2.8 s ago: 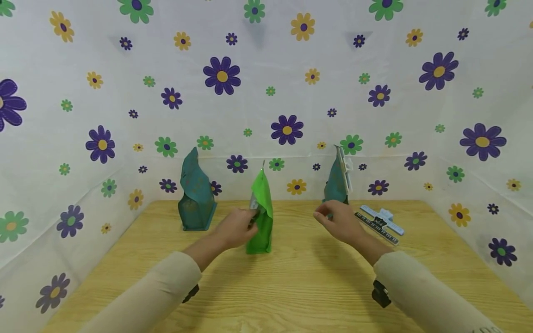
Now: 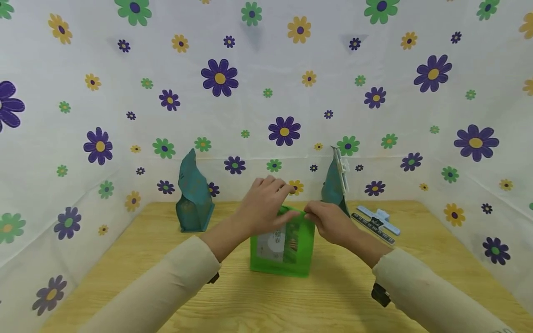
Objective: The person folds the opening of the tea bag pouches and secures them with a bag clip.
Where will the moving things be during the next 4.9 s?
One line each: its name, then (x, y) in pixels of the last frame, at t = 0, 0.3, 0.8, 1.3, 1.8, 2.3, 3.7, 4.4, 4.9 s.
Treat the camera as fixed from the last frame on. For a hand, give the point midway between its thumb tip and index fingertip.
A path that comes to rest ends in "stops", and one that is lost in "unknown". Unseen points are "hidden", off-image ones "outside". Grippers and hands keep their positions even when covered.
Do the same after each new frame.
black and white bag clip: (373, 228) (373, 228) (373, 228) (373, 228) (371, 228) hidden (350, 233) (336, 218) (332, 222)
left hand: (286, 202) (284, 209) (283, 210) (283, 211) (283, 211) (283, 212) stops
right hand: (294, 214) (295, 216) (311, 212) (360, 219) (371, 236) unknown

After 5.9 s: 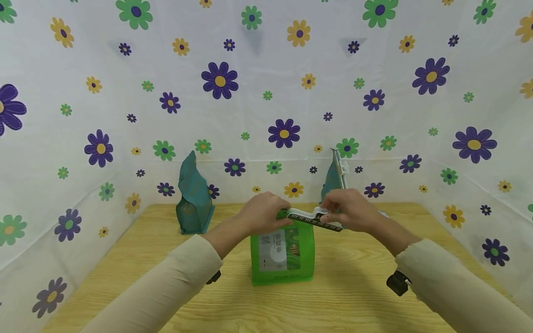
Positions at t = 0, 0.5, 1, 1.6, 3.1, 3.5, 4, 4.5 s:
bright green tea pouch: (283, 250) (283, 250) (282, 250) (282, 248) (286, 239) (292, 240) (293, 237) (294, 230)
black and white bag clip: (315, 219) (306, 217) (301, 215) (295, 210) (299, 216) (302, 218) (301, 218) (301, 212)
left hand: (281, 218) (281, 217) (280, 216) (277, 210) (261, 198) (272, 218) (279, 226) (281, 232)
right hand: (309, 213) (299, 211) (293, 208) (293, 209) (295, 238) (290, 239) (288, 244) (290, 238)

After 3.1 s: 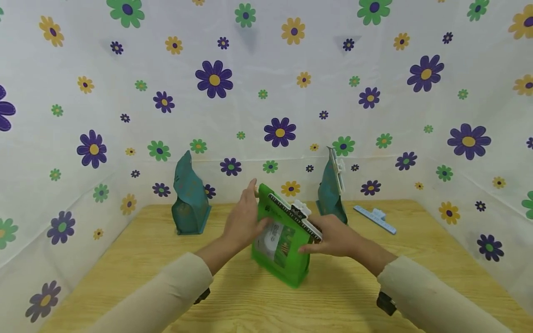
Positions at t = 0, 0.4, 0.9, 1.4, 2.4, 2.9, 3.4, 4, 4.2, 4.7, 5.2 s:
bright green tea pouch: (282, 239) (288, 239) (290, 236) (290, 229) (294, 215) (296, 209) (300, 204) (302, 199) stops
black and white bag clip: (296, 216) (298, 217) (297, 217) (297, 211) (301, 195) (304, 190) (307, 186) (309, 180) (309, 178) stops
left hand: (257, 198) (268, 217) (276, 226) (278, 232) (242, 218) (203, 203) (184, 191) (177, 181) (175, 185) (177, 194) (184, 203)
right hand: (291, 237) (287, 239) (284, 243) (287, 238) (293, 222) (297, 218) (300, 214) (300, 209) (299, 212) (303, 216) (304, 218)

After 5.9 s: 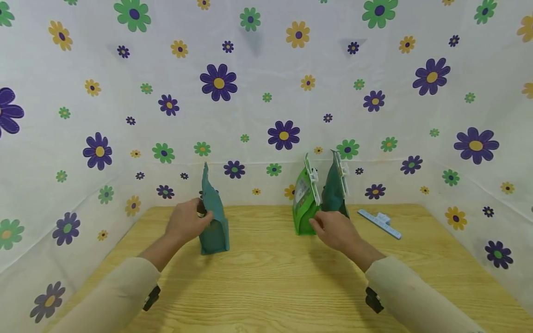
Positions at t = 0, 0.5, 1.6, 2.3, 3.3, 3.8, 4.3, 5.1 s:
teal tea pouch: (213, 214) (229, 221) (255, 234) (258, 237) (270, 242) (273, 249) stops
left hand: (204, 209) (220, 212) (249, 223) (254, 224) (258, 216) (270, 205) (275, 209) (273, 214)
right hand: (303, 222) (290, 224) (269, 233) (265, 240) (283, 235) (288, 233) (294, 223) (284, 218)

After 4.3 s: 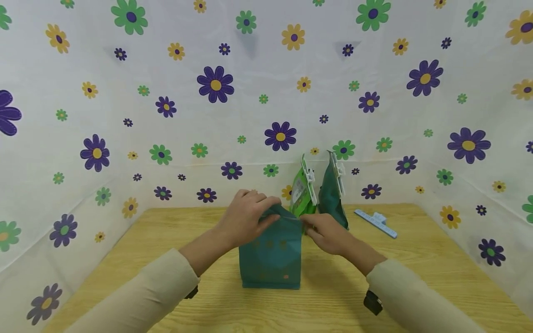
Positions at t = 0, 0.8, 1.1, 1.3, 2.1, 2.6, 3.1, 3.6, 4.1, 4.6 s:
left hand: (271, 209) (269, 214) (271, 219) (271, 217) (263, 214) stops
right hand: (290, 223) (281, 218) (281, 225) (279, 225) (276, 226) (279, 227) (304, 220) (347, 218) (361, 231) (367, 238)

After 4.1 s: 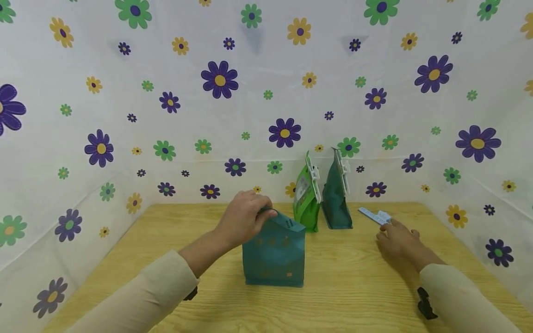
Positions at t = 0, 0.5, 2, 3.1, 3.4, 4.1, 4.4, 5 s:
light blue bag clip: (379, 219) (377, 221) (370, 255) (353, 252) (345, 246) (329, 238) (321, 237) (303, 232)
right hand: (365, 230) (371, 236) (368, 246) (338, 231) (331, 226) (320, 218) (315, 218) (303, 216)

